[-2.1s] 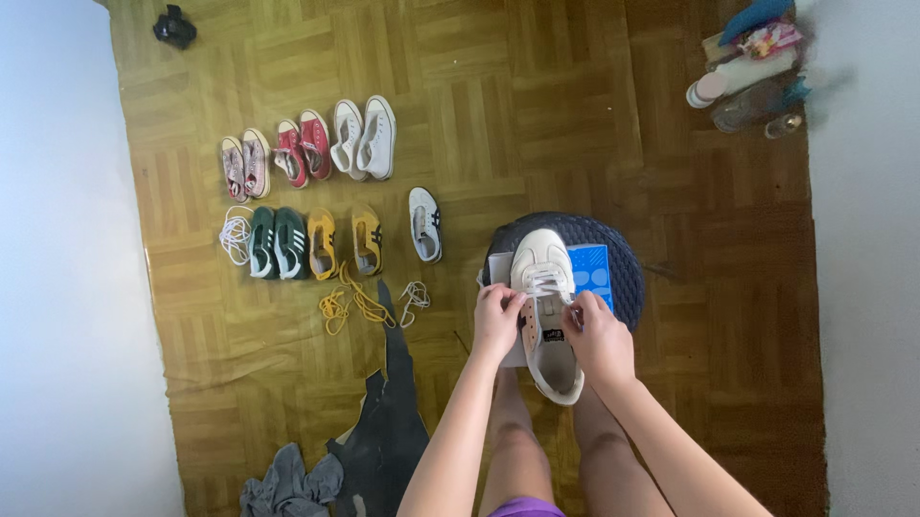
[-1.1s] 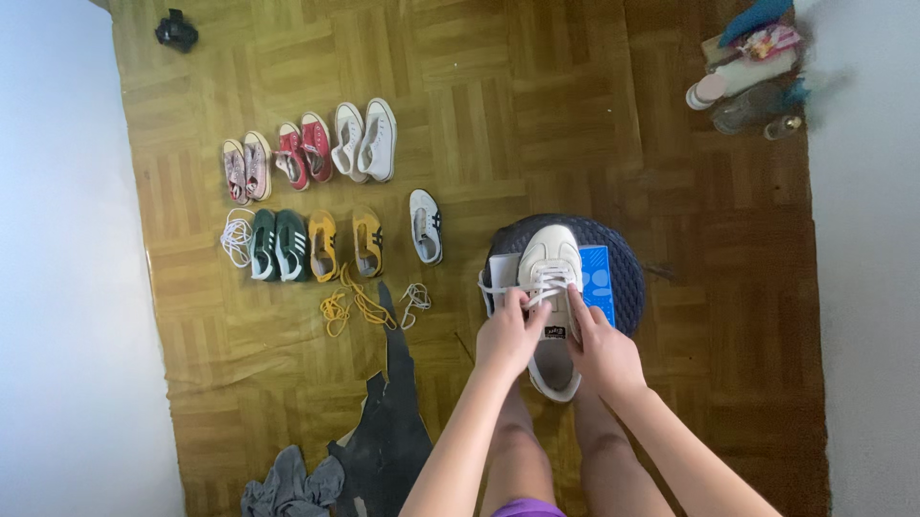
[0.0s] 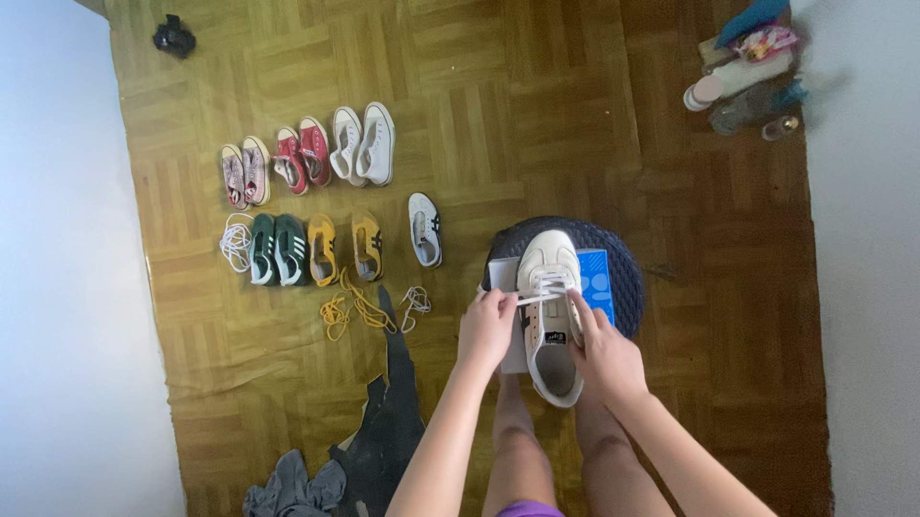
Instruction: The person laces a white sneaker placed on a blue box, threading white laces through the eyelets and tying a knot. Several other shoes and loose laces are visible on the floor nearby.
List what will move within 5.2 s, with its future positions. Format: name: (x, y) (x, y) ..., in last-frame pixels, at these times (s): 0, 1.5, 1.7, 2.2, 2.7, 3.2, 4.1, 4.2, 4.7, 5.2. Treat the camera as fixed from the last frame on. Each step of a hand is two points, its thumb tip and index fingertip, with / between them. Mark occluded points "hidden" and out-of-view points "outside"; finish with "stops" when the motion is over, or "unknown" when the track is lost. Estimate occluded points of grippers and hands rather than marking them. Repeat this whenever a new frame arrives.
white shoelace: (542, 293) (548, 285) (551, 290) (575, 291) (563, 295) (550, 287) (548, 281) (549, 279) (545, 273) (544, 264)
left hand: (514, 297)/(508, 309) (461, 277)/(463, 293) (447, 294)/(440, 299) (536, 292)/(520, 297) (536, 299)/(530, 311) (520, 291)/(515, 299) (535, 270)/(532, 277) (528, 271)/(524, 287) (533, 261)/(531, 272) (538, 257)/(534, 262)
right hand: (574, 347)/(577, 289) (630, 276)/(623, 284) (646, 274)/(643, 286) (736, 287)/(724, 296) (620, 299)/(613, 288) (577, 280)/(572, 287) (549, 277)/(549, 277) (558, 273)/(557, 270) (548, 273)/(545, 266) (549, 270)/(546, 260)

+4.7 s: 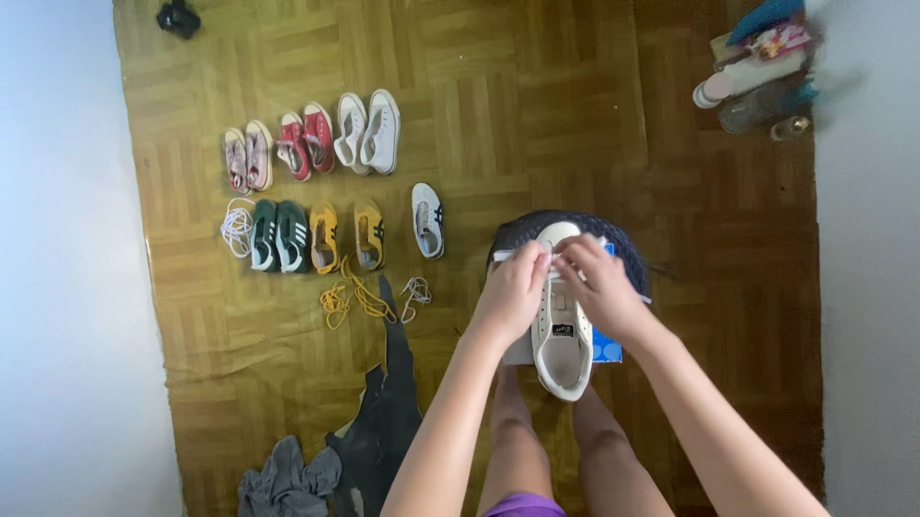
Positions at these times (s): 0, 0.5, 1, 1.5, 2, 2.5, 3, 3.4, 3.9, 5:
left hand: (545, 255)/(542, 266) (551, 251)/(547, 256) (555, 256)/(551, 260) (542, 257)/(538, 267) (555, 268)/(552, 253) (549, 273)/(548, 265) (500, 295)/(494, 301) (535, 294)/(529, 300) (533, 287)/(526, 292) (529, 164)/(547, 157)
right hand: (560, 267)/(556, 260) (561, 265)/(558, 255) (581, 261)/(570, 263) (564, 271)/(559, 276) (569, 263)/(567, 274) (557, 268)/(559, 277) (620, 179)/(613, 202) (595, 212)/(606, 187) (560, 309)/(561, 293) (557, 307)/(556, 295)

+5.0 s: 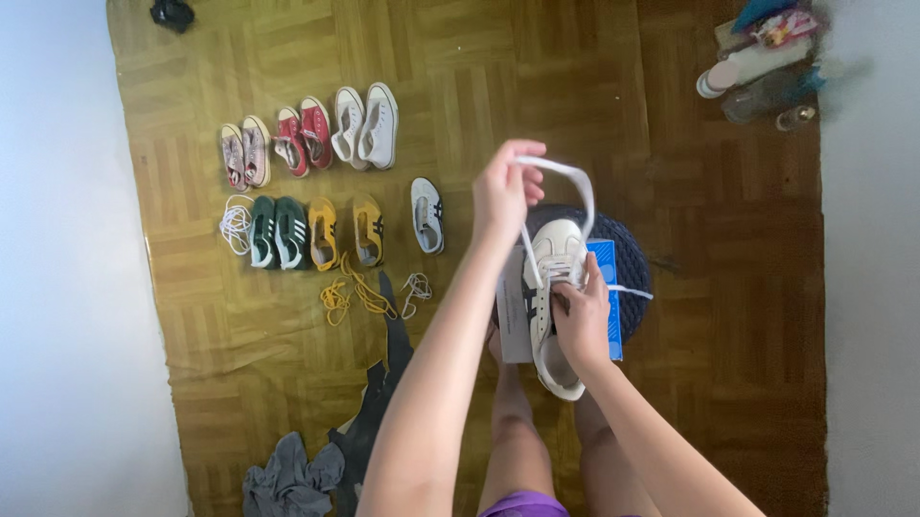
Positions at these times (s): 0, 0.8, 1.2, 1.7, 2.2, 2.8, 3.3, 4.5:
white shoelace: (549, 258) (535, 284) (536, 281) (535, 287) (532, 280) (536, 279) (549, 275) (549, 276)
left hand: (522, 156)/(540, 149) (432, 293)/(425, 292) (435, 290)/(436, 288) (419, 317)/(418, 319) (399, 274)/(404, 291) (452, 285)/(428, 268) (544, 297)/(532, 293) (544, 296)/(534, 287)
right hand: (554, 301)/(552, 289) (553, 299)/(555, 290) (554, 302)/(556, 290) (556, 302)/(556, 288) (556, 300)/(559, 292) (554, 303)/(556, 291) (551, 297)/(555, 290) (581, 302)/(580, 292)

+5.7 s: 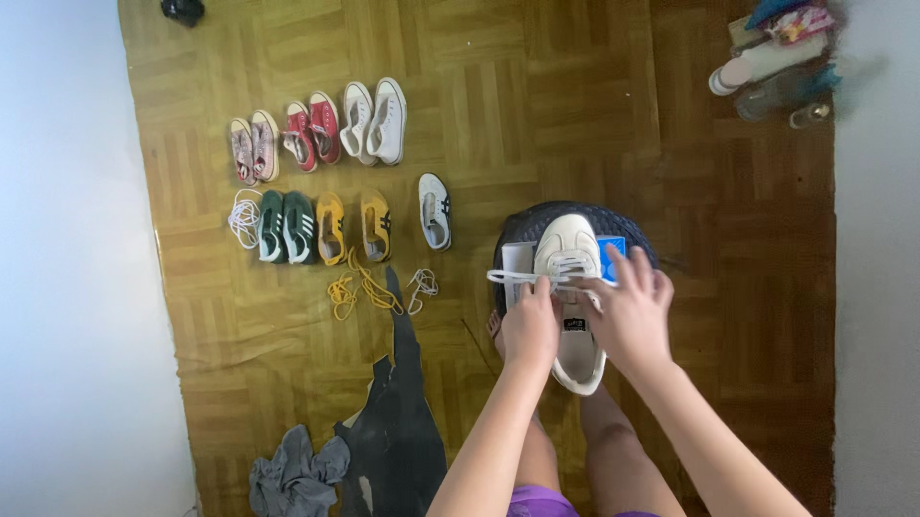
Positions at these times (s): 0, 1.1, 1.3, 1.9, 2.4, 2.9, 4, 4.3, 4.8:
left hand: (551, 298)/(543, 286) (545, 297)/(540, 281) (550, 294)/(543, 287) (546, 295)/(538, 281) (549, 293)/(542, 286) (554, 321)/(532, 308) (545, 325)/(532, 306) (551, 321)/(532, 307) (554, 327)/(530, 305)
right hand: (586, 302)/(585, 286) (584, 298)/(586, 286) (616, 304)/(621, 297) (582, 291)/(586, 282) (614, 297)/(623, 292) (566, 290)/(575, 283) (592, 300)/(601, 294) (573, 295)/(582, 282) (577, 293)/(586, 292)

